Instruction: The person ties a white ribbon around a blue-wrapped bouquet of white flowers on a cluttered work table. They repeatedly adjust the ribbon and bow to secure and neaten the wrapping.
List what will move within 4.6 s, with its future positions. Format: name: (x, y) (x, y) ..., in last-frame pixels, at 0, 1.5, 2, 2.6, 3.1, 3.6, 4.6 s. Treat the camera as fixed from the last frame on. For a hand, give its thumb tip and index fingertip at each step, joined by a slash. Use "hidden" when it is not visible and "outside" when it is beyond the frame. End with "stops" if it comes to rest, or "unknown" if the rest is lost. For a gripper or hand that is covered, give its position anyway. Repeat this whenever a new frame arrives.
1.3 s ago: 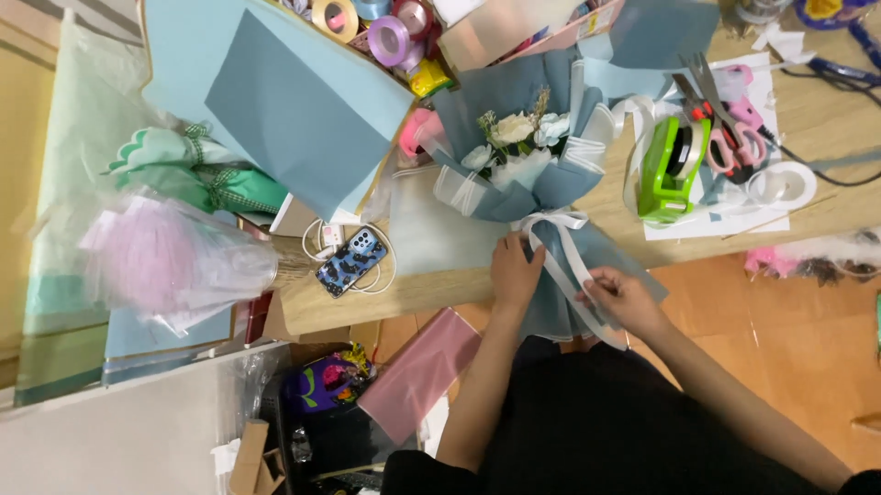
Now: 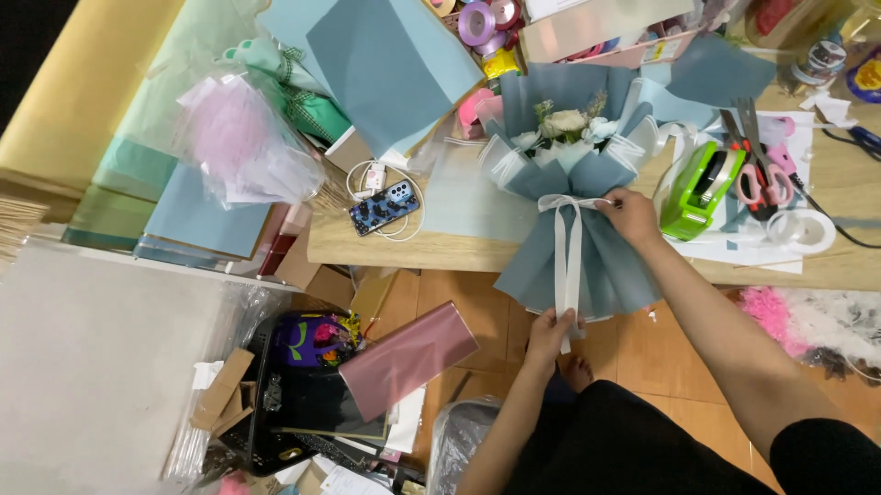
white ribbon: (567, 223) (579, 217) (577, 217) (575, 210) (571, 211) (576, 206) (580, 217)
left hand: (571, 308)/(576, 315) (577, 192)/(572, 192) (576, 193)/(572, 195) (554, 185)/(545, 188) (554, 194)/(547, 200) (560, 187)/(557, 185) (580, 193)/(574, 192)
right hand: (595, 201)/(603, 202) (607, 199)/(609, 197) (595, 205)/(603, 205) (605, 200)/(614, 197) (573, 196)/(577, 194) (602, 198)/(608, 195) (610, 204)/(611, 208)

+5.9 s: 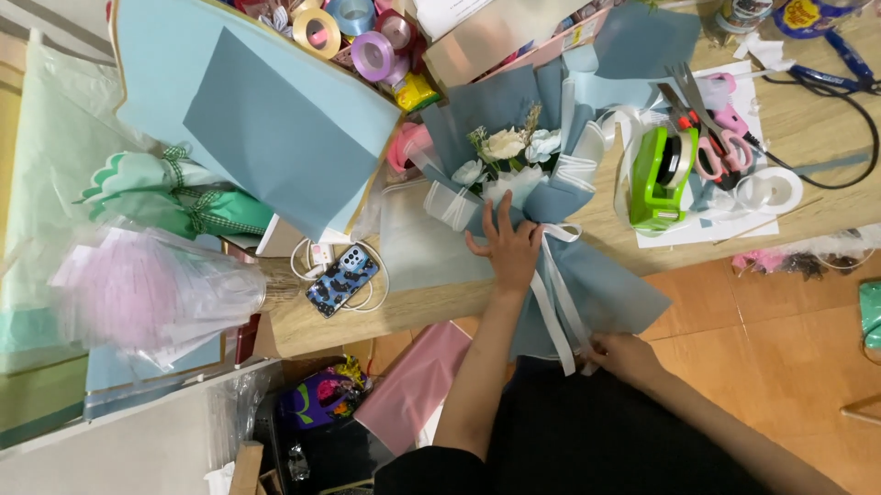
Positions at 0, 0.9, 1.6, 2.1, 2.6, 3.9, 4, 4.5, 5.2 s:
left hand: (545, 217)/(530, 230) (557, 282)/(548, 288) (558, 264)/(535, 267) (537, 227)/(530, 229) (537, 227)/(529, 228) (498, 243)/(504, 252) (497, 243)/(502, 252) (490, 247)/(480, 254) (533, 305)/(526, 285)
right hand: (584, 353)/(591, 351) (534, 231)/(538, 228) (555, 245)/(563, 233) (564, 228)/(568, 226) (559, 243)/(568, 243) (557, 225)/(571, 219) (558, 224)/(575, 219) (572, 230)/(590, 226) (567, 312)/(571, 309)

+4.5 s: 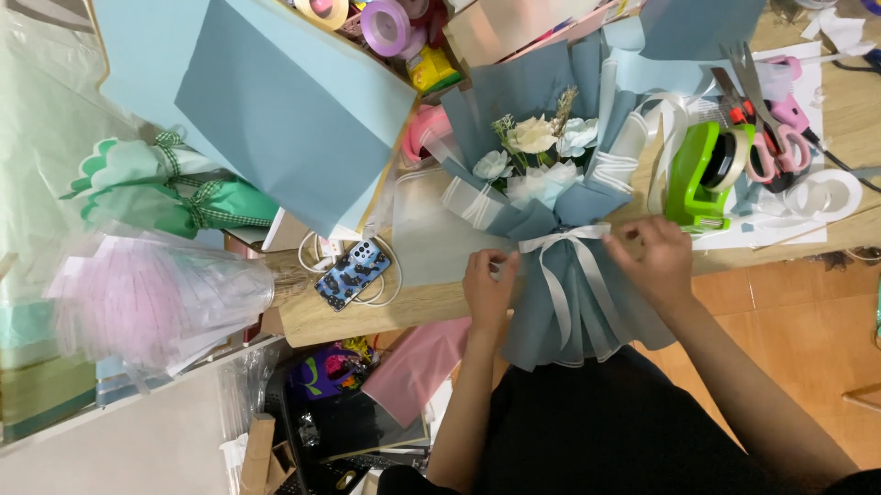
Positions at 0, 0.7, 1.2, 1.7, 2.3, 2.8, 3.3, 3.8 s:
blue-wrapped bouquet of white flowers: (552, 203) (552, 203) (552, 203) (552, 203) (549, 206) (581, 225) (610, 237) (610, 252)
white ribbon: (566, 249) (565, 251) (564, 241) (563, 254) (563, 254) (586, 293) (625, 313) (629, 328)
left hand: (516, 253)/(503, 259) (561, 319)/(553, 297) (589, 365)/(585, 359) (505, 332)/(495, 316) (552, 239)/(520, 234) (563, 286)/(548, 259) (601, 340)/(586, 287) (636, 369)/(591, 306)
right hand: (605, 237)/(625, 233) (592, 321)/(596, 316) (594, 357)/(601, 351) (668, 280)/(668, 265) (554, 238)/(589, 220) (594, 296)/(621, 241) (694, 280)/(671, 256) (672, 321)/(670, 271)

